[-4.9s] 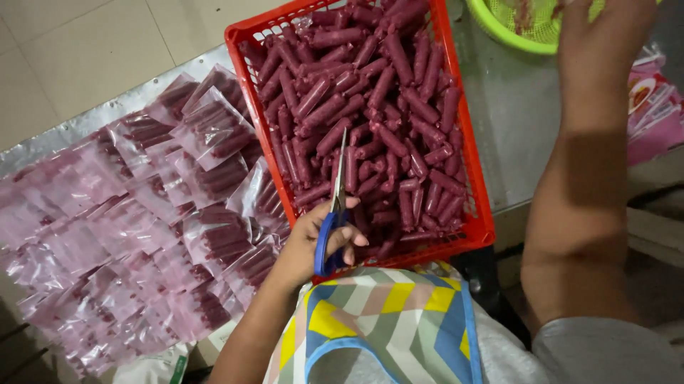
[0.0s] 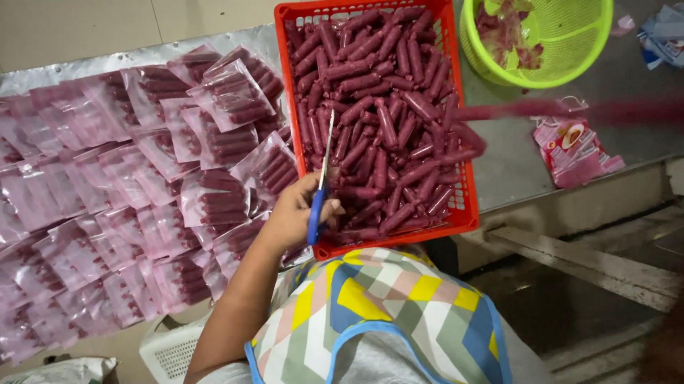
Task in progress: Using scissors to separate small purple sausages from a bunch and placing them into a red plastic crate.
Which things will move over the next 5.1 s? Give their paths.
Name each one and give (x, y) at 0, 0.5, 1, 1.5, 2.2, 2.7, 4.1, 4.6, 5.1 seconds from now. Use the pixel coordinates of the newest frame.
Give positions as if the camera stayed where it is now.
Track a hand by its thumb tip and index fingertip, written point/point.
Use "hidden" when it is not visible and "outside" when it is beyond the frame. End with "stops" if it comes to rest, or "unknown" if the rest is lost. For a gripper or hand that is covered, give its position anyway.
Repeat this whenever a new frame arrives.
blue-handled scissors: (322, 183) (361, 218) (379, 193) (377, 204) (372, 187) (380, 197) (378, 192) (358, 196) (368, 196)
string of linked purple sausages: (502, 112) (426, 174) (424, 177) (443, 162) (444, 173) (417, 171) (416, 162) (433, 162) (413, 163)
left hand: (338, 204)/(337, 177) (358, 239)/(371, 215) (381, 218)/(394, 190) (372, 224)/(384, 196) (367, 210)/(381, 182) (378, 223)/(391, 190) (376, 216)/(386, 183) (357, 218)/(370, 186) (368, 220)/(379, 186)
right hand: (650, 18)/(656, 37) (414, 177)/(404, 158) (415, 207)/(406, 184) (443, 172)/(435, 152) (438, 168)/(426, 156) (415, 186)/(402, 163) (412, 184)/(397, 163) (430, 152)/(422, 134) (407, 175)/(405, 132)

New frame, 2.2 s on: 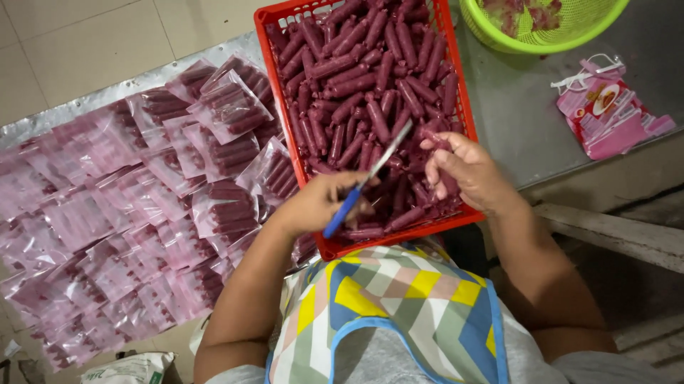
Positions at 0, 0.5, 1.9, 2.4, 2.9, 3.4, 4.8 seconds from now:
blue-handled scissors: (366, 181) (377, 189) (375, 184) (355, 191) (366, 190) (355, 177) (343, 195)
string of linked purple sausages: (444, 158) (413, 159) (410, 150) (432, 147) (409, 150) (414, 157) (392, 143)
left hand: (362, 205)/(375, 174) (377, 216)/(388, 181) (375, 209)/(384, 175) (355, 213)/(366, 179) (368, 214)/(378, 178) (361, 200)/(370, 169) (335, 212)/(346, 186)
right hand: (435, 154)/(424, 141) (412, 175)/(397, 152) (408, 173)/(392, 152) (426, 137)/(418, 118) (404, 164)/(398, 119) (413, 172)/(403, 153) (389, 175)/(380, 145)

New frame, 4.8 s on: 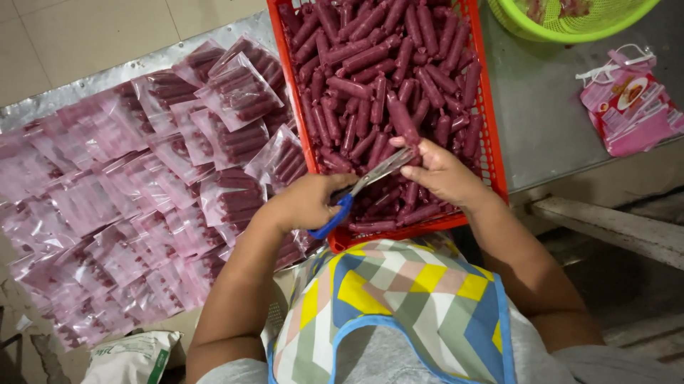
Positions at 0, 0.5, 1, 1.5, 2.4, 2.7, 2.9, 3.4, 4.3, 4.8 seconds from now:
blue-handled scissors: (356, 190) (364, 190) (327, 180) (326, 138) (362, 156) (357, 177) (330, 181) (331, 181) (351, 173) (354, 175)
left hand: (347, 207)/(359, 180) (353, 205)/(369, 181) (324, 202)/(334, 170) (323, 164)/(313, 125) (355, 182)/(352, 144) (351, 204)/(354, 177) (336, 205)/(332, 171) (327, 203)/(330, 179) (346, 199)/(341, 158) (350, 200)/(347, 161)
right hand: (403, 170)/(395, 138) (411, 177)/(398, 134) (364, 78)/(340, 57) (373, 91)/(356, 71) (396, 129)/(386, 112) (409, 139)/(400, 123) (388, 104)/(386, 86) (394, 112)/(364, 96) (398, 144)/(388, 119) (389, 153)/(382, 133)

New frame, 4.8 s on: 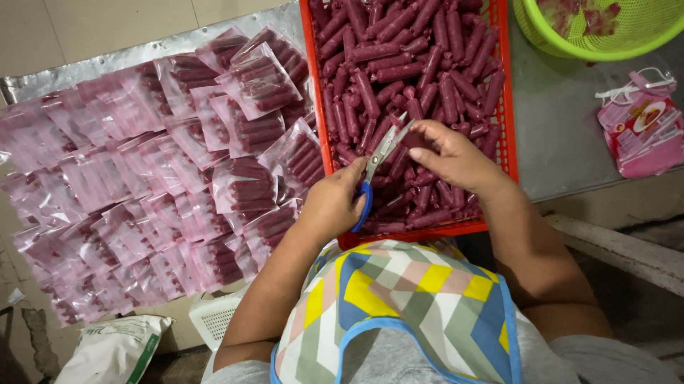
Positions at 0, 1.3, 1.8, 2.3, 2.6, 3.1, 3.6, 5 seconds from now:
blue-handled scissors: (370, 173) (347, 162) (320, 160) (333, 176) (325, 194) (299, 221) (315, 213) (375, 216)
string of linked purple sausages: hidden hidden hidden hidden hidden (404, 110) (551, 125) (495, 180)
left hand: (364, 197)/(364, 158) (345, 190)/(345, 150) (329, 182)/(316, 147) (339, 199)/(331, 163) (331, 217)/(322, 181) (300, 245)/(295, 207) (323, 236)/(313, 200) (374, 243)/(389, 211)
right hand: (409, 154)/(403, 133) (470, 95)/(475, 65) (425, 179)/(423, 171) (418, 193)/(415, 189) (398, 183)/(390, 162) (420, 120)/(422, 137) (515, 66)/(497, 81) (494, 184)/(479, 159)

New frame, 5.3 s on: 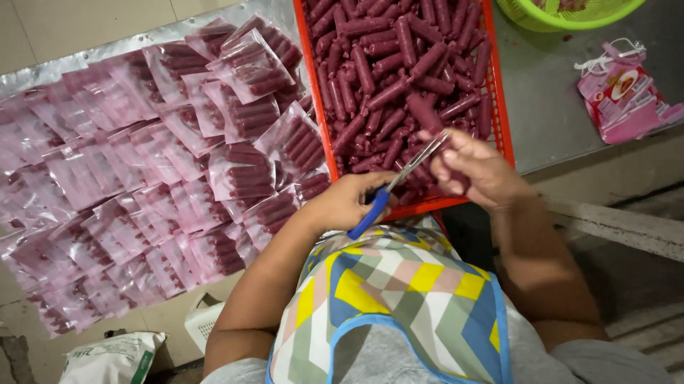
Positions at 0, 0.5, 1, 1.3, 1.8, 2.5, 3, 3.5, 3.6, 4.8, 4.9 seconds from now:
blue-handled scissors: (391, 186) (374, 160) (396, 178) (383, 165) (401, 176) (389, 156) (379, 143) (398, 151) (395, 151) (367, 184) (378, 182)
string of linked purple sausages: (444, 149) (450, 163) (437, 150) (452, 161) (442, 152) (443, 106) (451, 121) (441, 113) (441, 113) (438, 118) (445, 123)
left hand: (388, 208)/(402, 174) (371, 187)/(388, 156) (396, 202)/(410, 169) (384, 191)/(397, 164) (401, 198)/(413, 165) (389, 175)/(400, 147) (376, 167)/(390, 140) (403, 171)/(414, 140) (397, 176)/(411, 145) (372, 209)/(380, 174) (380, 208)/(390, 175)
right hand: (448, 153)/(437, 133) (444, 161)/(427, 152) (440, 162)/(423, 147) (451, 166)/(437, 150) (438, 163)/(430, 143) (447, 111)/(436, 97) (447, 129)/(434, 115) (437, 130)/(421, 111) (437, 125)/(422, 105) (430, 115)/(430, 122) (435, 135)/(436, 125)

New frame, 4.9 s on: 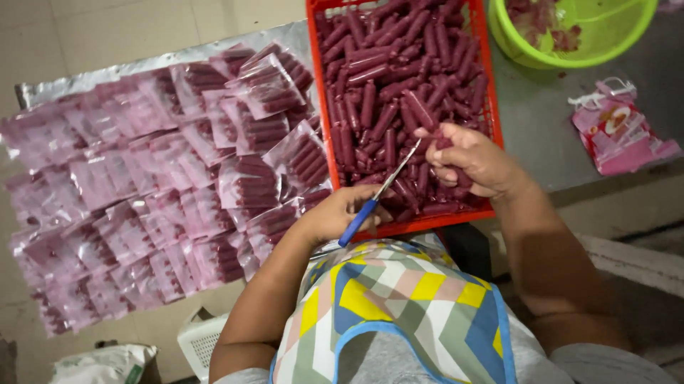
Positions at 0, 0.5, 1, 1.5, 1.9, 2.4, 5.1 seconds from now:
blue-handled scissors: (377, 196) (401, 167) (403, 181) (386, 150) (404, 170) (393, 170) (299, 75)
string of linked purple sausages: (441, 142) (440, 145) (460, 134) (451, 140) (443, 135) (459, 109) hidden
left hand: (379, 220)/(390, 190) (400, 195)/(413, 166) (401, 204)/(412, 175) (388, 180)/(400, 149) (406, 190)/(416, 157) (389, 196)/(404, 164) (315, 81)/(300, 78)
right hand: (432, 153)/(433, 144) (433, 177)/(424, 148) (456, 143)/(445, 131) (442, 154)/(433, 141) (433, 153)/(418, 139) (451, 130)/(446, 115) unknown

